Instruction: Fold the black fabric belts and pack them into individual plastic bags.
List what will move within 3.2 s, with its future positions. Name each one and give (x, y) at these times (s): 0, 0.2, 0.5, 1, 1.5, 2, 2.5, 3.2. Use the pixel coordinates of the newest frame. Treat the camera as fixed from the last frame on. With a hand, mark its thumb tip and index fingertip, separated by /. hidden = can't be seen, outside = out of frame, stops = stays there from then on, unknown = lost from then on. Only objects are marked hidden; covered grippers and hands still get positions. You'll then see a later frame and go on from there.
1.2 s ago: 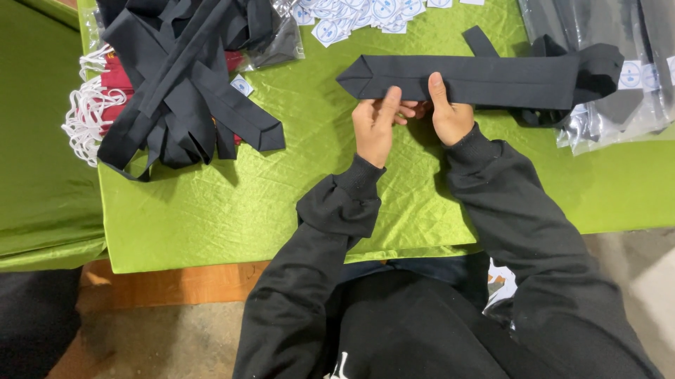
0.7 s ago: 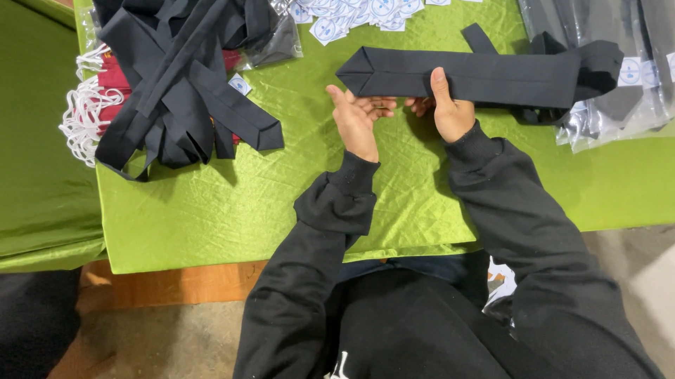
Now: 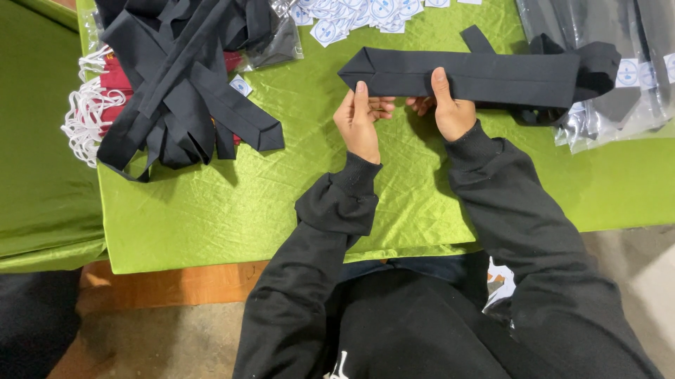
black fabric tie: (480, 79) (480, 76) (482, 76) (486, 74) (484, 73) (491, 63) (486, 66) (502, 62)
left hand: (359, 86)/(380, 92) (331, 90)/(361, 80) (338, 88)/(373, 84) (369, 91)/(383, 87) (359, 90)/(378, 87) (380, 100)/(386, 74) (374, 85)/(374, 77) (412, 109)/(411, 86)
right hand: (436, 70)/(414, 96) (438, 69)/(417, 95) (438, 69)/(417, 94) (445, 66)/(420, 86) (442, 68)/(424, 97) (456, 59)/(433, 73) (442, 68)/(425, 91) (437, 68)/(430, 67)

